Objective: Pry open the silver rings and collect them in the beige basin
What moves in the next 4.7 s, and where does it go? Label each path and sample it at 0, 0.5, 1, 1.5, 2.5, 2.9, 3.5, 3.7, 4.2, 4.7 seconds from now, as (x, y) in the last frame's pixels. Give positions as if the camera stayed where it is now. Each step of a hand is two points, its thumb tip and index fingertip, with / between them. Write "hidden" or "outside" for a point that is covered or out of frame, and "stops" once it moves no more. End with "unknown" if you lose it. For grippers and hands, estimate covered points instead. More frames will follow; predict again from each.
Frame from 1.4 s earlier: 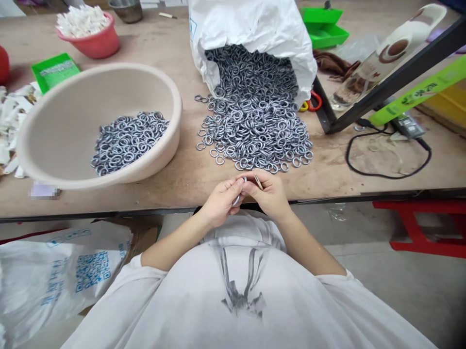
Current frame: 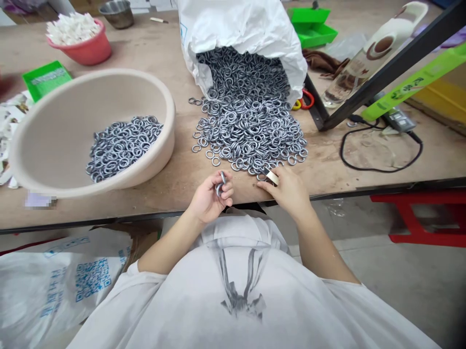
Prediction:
small pale-handled blade tool: (272, 177) (269, 178) (253, 178) (251, 181) (244, 184) hidden hidden hidden hidden hidden
silver ring: (223, 177) (226, 189) hidden hidden hidden hidden hidden hidden hidden hidden
silver ring: (261, 177) (258, 181) (240, 184) (235, 184) (238, 186) (232, 177) (219, 176) (220, 179) hidden hidden
left hand: (227, 178)/(229, 177) (235, 173)/(228, 183) (244, 179)/(242, 186) (238, 178)/(232, 191) (242, 183)/(234, 195) (235, 172)/(233, 180) (236, 176)/(230, 174) (239, 180)/(230, 176) (228, 171)/(224, 180) (232, 173)/(227, 185)
right hand: (259, 182)/(269, 180) (256, 175)/(256, 183) (242, 175)/(236, 182) (243, 184)/(244, 190) (243, 184)/(254, 196) (257, 165)/(257, 178) (252, 170)/(249, 177) (254, 171)/(248, 175) (255, 172)/(251, 177) (257, 173)/(251, 178)

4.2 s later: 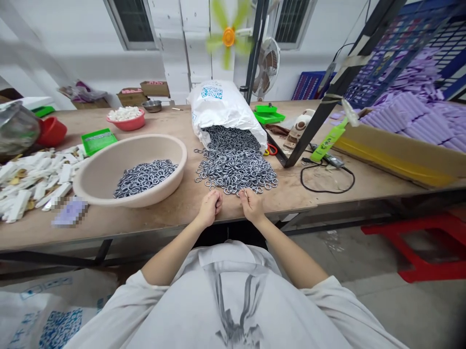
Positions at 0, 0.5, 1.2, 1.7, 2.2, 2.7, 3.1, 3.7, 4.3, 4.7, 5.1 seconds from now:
small pale-handled blade tool: hidden hidden (249, 198) (253, 198) (248, 196) (245, 195) (246, 194) (247, 194) (249, 196) (249, 194) (236, 191)
silver ring: hidden hidden hidden hidden hidden hidden hidden hidden hidden (215, 193) (227, 190)
left hand: (222, 191)/(219, 200) (224, 191)/(222, 204) (224, 191)/(222, 202) (224, 194)/(224, 206) (219, 192)/(218, 200) (183, 162)/(180, 162) (194, 176)/(191, 170) (194, 173)/(190, 170) (214, 196)/(215, 191) (214, 196)/(216, 197) (225, 193)/(226, 196)
right hand: (241, 193)/(239, 199) (242, 193)/(240, 199) (245, 199)/(241, 204) (247, 202)/(243, 207) (243, 198)/(240, 205) (242, 195)/(238, 203) (242, 194)/(239, 202) (243, 194)/(239, 203) (244, 195)/(239, 204) (244, 195)/(240, 202) (230, 189)/(230, 197)

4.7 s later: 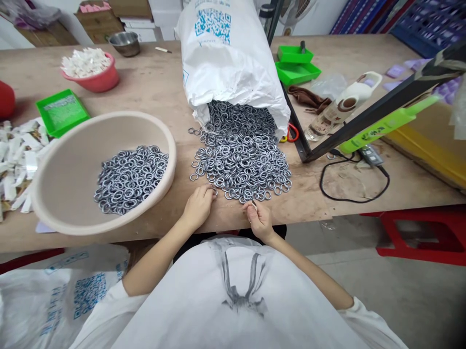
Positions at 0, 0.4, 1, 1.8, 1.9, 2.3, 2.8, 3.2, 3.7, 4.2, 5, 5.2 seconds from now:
small pale-handled blade tool: (254, 204) (239, 200) (241, 201) (233, 162) (233, 166) (238, 168) (226, 171) (226, 172) (244, 150) (245, 155) (233, 164) (235, 164)
silver ring: (214, 192) (228, 197) (228, 199) (225, 167) (225, 167) (228, 170) (220, 169) (221, 171) (215, 168) hidden hidden hidden
silver ring: hidden hidden hidden hidden hidden hidden hidden hidden hidden (237, 158) (226, 166) (228, 168)
left hand: (213, 196)/(214, 195) (225, 200)/(226, 201) (230, 201)/(225, 198) (228, 163)/(227, 173) (226, 165)/(226, 175) (229, 166)/(228, 180) (220, 162)/(220, 176) (224, 164)/(222, 180) (217, 162)/(219, 160) (226, 165)/(224, 167) (231, 169)/(223, 168) (232, 170)/(226, 169)
right hand: (248, 206)/(242, 211) (232, 199)/(231, 205) (230, 200)/(232, 203) (223, 165)/(232, 171) (221, 173)/(230, 174) (223, 176)/(226, 168) (228, 173)/(230, 177) (227, 171)/(233, 176) (239, 154)/(243, 155) (232, 158)/(237, 160) (222, 167)/(227, 166) (224, 169)/(227, 167)

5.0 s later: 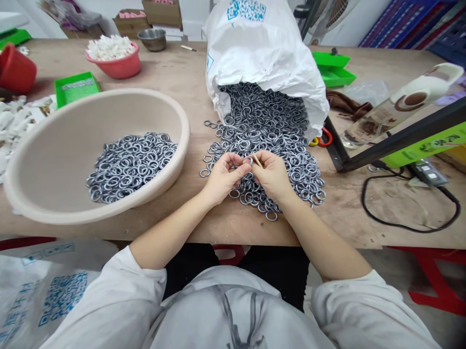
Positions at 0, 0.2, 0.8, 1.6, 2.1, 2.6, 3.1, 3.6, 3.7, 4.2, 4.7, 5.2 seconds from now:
small pale-handled blade tool: (256, 160) (258, 161) (266, 155) (278, 145) (279, 148) (260, 163) (248, 169) (254, 166) (255, 166) (270, 155) (250, 166) (241, 170)
silver ring: (248, 161) (250, 164) (267, 226) (267, 226) (258, 197) (247, 163) (242, 169) (243, 172) (228, 158) (229, 180) hidden hidden
silver ring: hidden hidden hidden hidden hidden hidden hidden hidden hidden (255, 163) (241, 165) (235, 162)
left hand: (255, 165)/(242, 164) (255, 166)/(246, 166) (248, 159)/(241, 167) (258, 197)/(257, 191) (274, 270)/(272, 271) (249, 157)/(243, 174) (248, 162)/(238, 176) (246, 164)/(240, 179) (233, 149)/(234, 161) (241, 160)/(243, 170) (249, 162)/(243, 176) (239, 155)/(235, 172)
right hand: (242, 162)/(247, 162) (244, 165)/(247, 163) (249, 158)/(250, 157) (265, 143)/(263, 145) (265, 143)/(264, 147) (243, 168)/(247, 167) (244, 173)/(255, 181) (252, 156)/(259, 170) (242, 168)/(253, 174) (251, 158)/(251, 161) (242, 170)/(242, 163) (240, 173)/(244, 178)

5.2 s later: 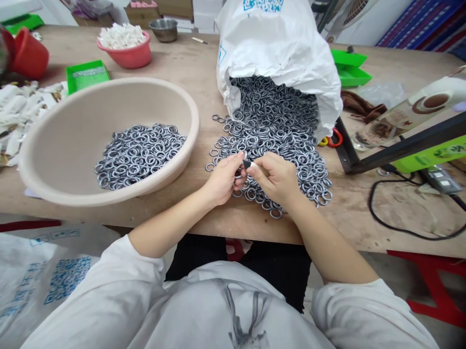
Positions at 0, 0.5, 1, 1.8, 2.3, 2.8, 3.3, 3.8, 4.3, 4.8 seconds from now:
small pale-handled blade tool: (249, 165) (250, 166) (271, 155) (269, 157) (250, 167) (272, 149) (275, 149) (263, 152) (249, 168) (268, 154)
silver ring: hidden hidden hidden (254, 164) (246, 164) (241, 159) hidden hidden hidden hidden
silver ring: hidden hidden hidden hidden hidden hidden (263, 153) (260, 158) (247, 160) (239, 160)
left hand: (248, 149)/(243, 166) (253, 154)/(245, 170) (239, 152)/(244, 152) (256, 163)/(249, 173) (253, 161)/(246, 169) (245, 162)/(246, 163) (249, 152)/(242, 161) (252, 151)/(244, 166) (254, 153)/(244, 166) (239, 151)/(237, 159)
right hand: (248, 167)/(251, 173) (252, 163)/(255, 172) (261, 155)/(266, 160) (254, 162)/(262, 169) (247, 169)/(258, 179) (260, 149)/(269, 152) (259, 149)/(263, 156) (258, 159)/(258, 167) (246, 166)/(260, 178) (261, 157)/(267, 161)

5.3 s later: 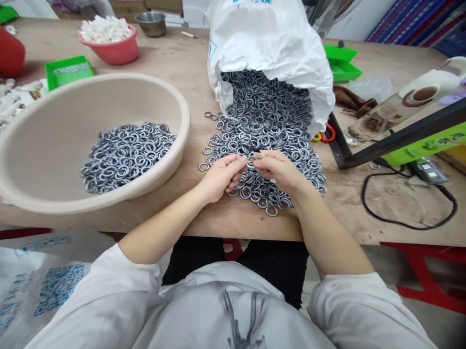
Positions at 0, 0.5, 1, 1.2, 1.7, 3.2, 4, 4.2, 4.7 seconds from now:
silver ring: (252, 158) (246, 164) (251, 174) (230, 153) hidden hidden hidden hidden hidden
silver ring: hidden hidden hidden hidden (247, 152) (233, 150) hidden hidden hidden
left hand: (254, 159)/(244, 170) (249, 167)/(240, 173) (254, 170)/(242, 178) (235, 159)/(240, 154) (247, 151)/(239, 163) (237, 148)/(236, 156) (252, 158)/(243, 159) (252, 158)/(245, 160) (246, 149)/(241, 167)
right hand: (250, 163)/(262, 169) (250, 155)/(259, 167) (251, 147)/(262, 165) (240, 161)/(249, 161) (251, 146)/(250, 160) (247, 152)/(256, 160) (248, 147)/(251, 158) (244, 149)/(249, 159) (241, 156)/(236, 159)

